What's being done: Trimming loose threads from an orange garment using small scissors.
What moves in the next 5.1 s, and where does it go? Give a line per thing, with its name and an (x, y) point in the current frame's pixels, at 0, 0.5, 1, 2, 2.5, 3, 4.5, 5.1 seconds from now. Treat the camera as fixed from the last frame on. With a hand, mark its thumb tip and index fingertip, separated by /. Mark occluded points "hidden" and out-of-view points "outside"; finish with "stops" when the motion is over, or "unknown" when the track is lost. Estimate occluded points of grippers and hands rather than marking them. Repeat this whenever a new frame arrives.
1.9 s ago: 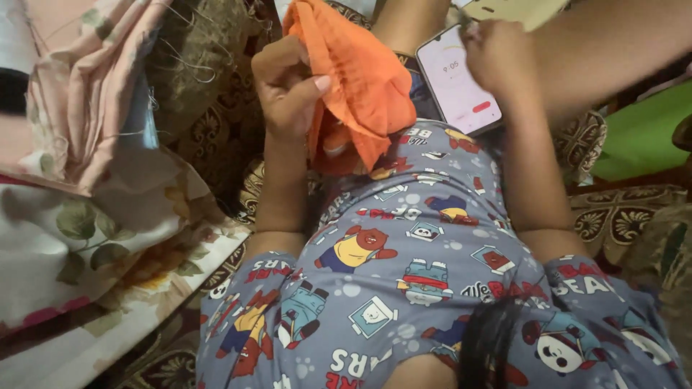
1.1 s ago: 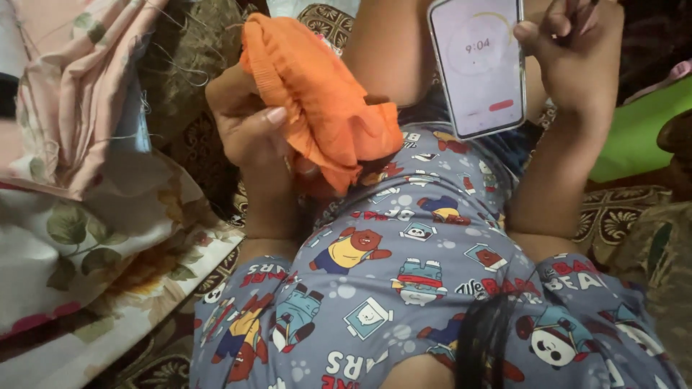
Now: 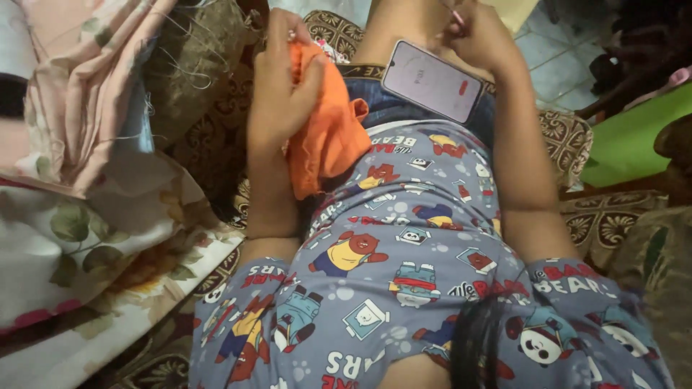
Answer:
orange garment: (328, 124) (338, 117) (345, 121) (352, 93) (357, 91) (378, 81) (369, 72) (368, 69)
small pink thread snips: (457, 19) (421, 78) (389, 84) (416, 76) (414, 103) (510, 91) (399, 100) (405, 97)
left hand: (311, 56)/(312, 42) (349, 67)/(347, 44) (343, 63)/(343, 57) (347, 40)/(314, 38) (357, 47)/(348, 52) (366, 65)/(354, 70) (375, 88)/(363, 101) (386, 97)/(367, 111)
right hand: (453, 40)/(465, 37) (360, 92)/(405, 104) (344, 97)/(389, 95) (369, 67)/(401, 90) (412, 85)/(403, 100) (573, 75)/(500, 134) (407, 114)/(401, 142) (411, 106)/(406, 146)

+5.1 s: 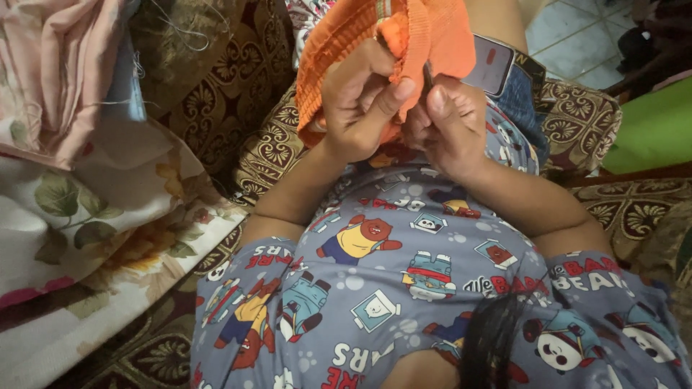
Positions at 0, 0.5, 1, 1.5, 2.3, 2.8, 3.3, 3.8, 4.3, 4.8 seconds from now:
orange garment: (389, 49) (390, 45) (390, 43) (397, 49) (383, 77) (363, 54) (376, 55) (362, 57) (364, 57) (368, 75)
small pink thread snips: (428, 82) (432, 84) (433, 84) (434, 87) (519, 71) (434, 68) (452, 56) (432, 98) (374, 128) (399, 155)
left hand: (409, 84)/(386, 98) (413, 86)/(389, 96) (411, 86)/(390, 96) (408, 79)/(390, 88) (336, 100)/(326, 5) outside (385, 21)/outside (410, 34)/(414, 42) (415, 75)/(359, 78) (408, 36)/(371, 52)
right hand: (437, 93)/(425, 138) (444, 95)/(433, 130) (448, 97)/(430, 130) (451, 97)/(433, 127) (461, 72)/(473, 62) (387, 76)/(406, 79) (407, 59)/(418, 57) (411, 88)/(410, 65) (369, 107)/(388, 107) (380, 137)/(380, 128)

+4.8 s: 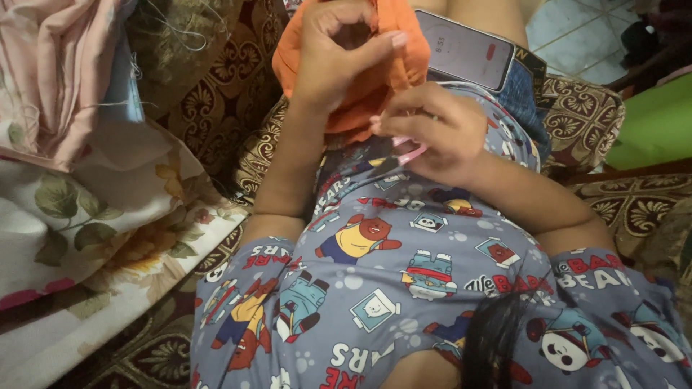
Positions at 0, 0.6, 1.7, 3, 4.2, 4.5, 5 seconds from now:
orange garment: (365, 73) (370, 66) (372, 59) (371, 58) (370, 58) (369, 61) (365, 66)
small pink thread snips: (398, 155) (428, 112) (427, 70) (424, 61) (425, 63) (424, 63) (455, 72)
left hand: (405, 33)/(369, 51) (386, 39)/(393, 47) (401, 46)/(391, 58) (404, 52)/(385, 68) (392, 66)/(372, 73) (395, 69)/(371, 78) (399, 87)/(404, 66)
right hand: (378, 136)/(378, 127) (379, 138)/(398, 114) (449, 69)/(417, 101) (439, 61)/(422, 99) (439, 66)/(419, 103) (435, 64)/(421, 105) (416, 71)/(429, 79)

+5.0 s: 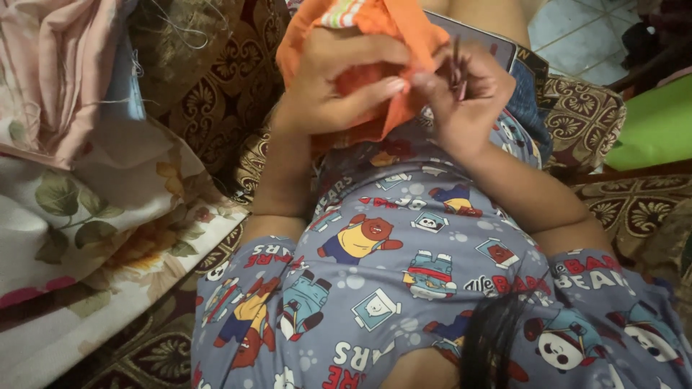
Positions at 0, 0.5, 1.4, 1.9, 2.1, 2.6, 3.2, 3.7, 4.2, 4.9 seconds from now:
small pink thread snips: (457, 71) (419, 88) (422, 92) (421, 127) (428, 100) (410, 108) (412, 56) (413, 54) (415, 46) (412, 48)
left hand: (403, 85)/(407, 65) (362, 14)/(341, 9) (416, 43)/(392, 43) (412, 47)/(390, 51) (413, 51)/(395, 48) (416, 33)/(391, 41) (383, 26)/(367, 31) (374, 23)/(374, 19) (385, 33)/(381, 30) (388, 46)/(377, 45)
right hand: (418, 70)/(432, 78) (388, 78)/(416, 79) (403, 74)/(407, 68) (403, 100)/(390, 103) (384, 93)/(398, 88) (382, 88)/(378, 106) (433, 53)/(400, 85) (432, 54)/(404, 85) (428, 55)/(412, 86) (421, 57)/(418, 93)

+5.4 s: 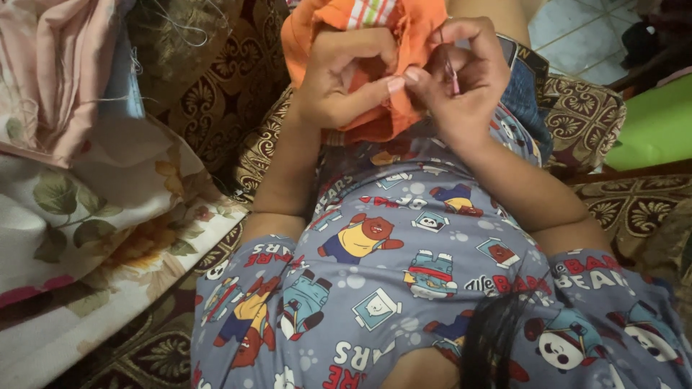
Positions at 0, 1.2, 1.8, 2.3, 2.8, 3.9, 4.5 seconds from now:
orange garment: (370, 59) (396, 54) (382, 60) stops
small pink thread snips: (451, 67) (503, 40) (457, 72) (446, 72) (481, 37) (420, 55) (422, 56)
left hand: (403, 77)/(387, 75) (425, 44)/(426, 27) (423, 55)/(406, 52) (399, 48)/(386, 52) (402, 35)/(387, 37) (393, 22)/(384, 27) (395, 26)/(386, 32)
right hand: (407, 65)/(441, 46) (452, 45)/(479, 40) (422, 60)/(449, 60) (403, 62)/(436, 56) (428, 36)/(464, 3) (432, 53)/(414, 85) (435, 57)/(420, 85)

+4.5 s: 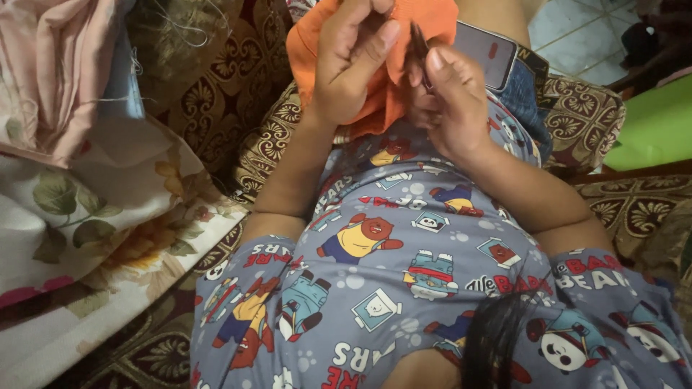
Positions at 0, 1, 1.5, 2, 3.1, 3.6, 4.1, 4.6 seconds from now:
small pink thread snips: (421, 56) (424, 53) (424, 49) (425, 50) (465, 44) (455, 48) (454, 45) (474, 30)
left hand: (393, 26)/(384, 33) (400, 39)/(398, 41) (402, 42)/(395, 47) (404, 45)/(395, 50) (401, 75)/(387, 74) (428, 45)/(400, 53) (422, 45)/(399, 44) (410, 27)/(396, 41)
right hand: (433, 57)/(419, 86) (436, 61)/(423, 90) (433, 59)/(424, 91) (436, 61)/(424, 94) (413, 64)/(453, 30) (427, 52)/(443, 36) (422, 49)/(433, 31) (433, 44)/(457, 13)

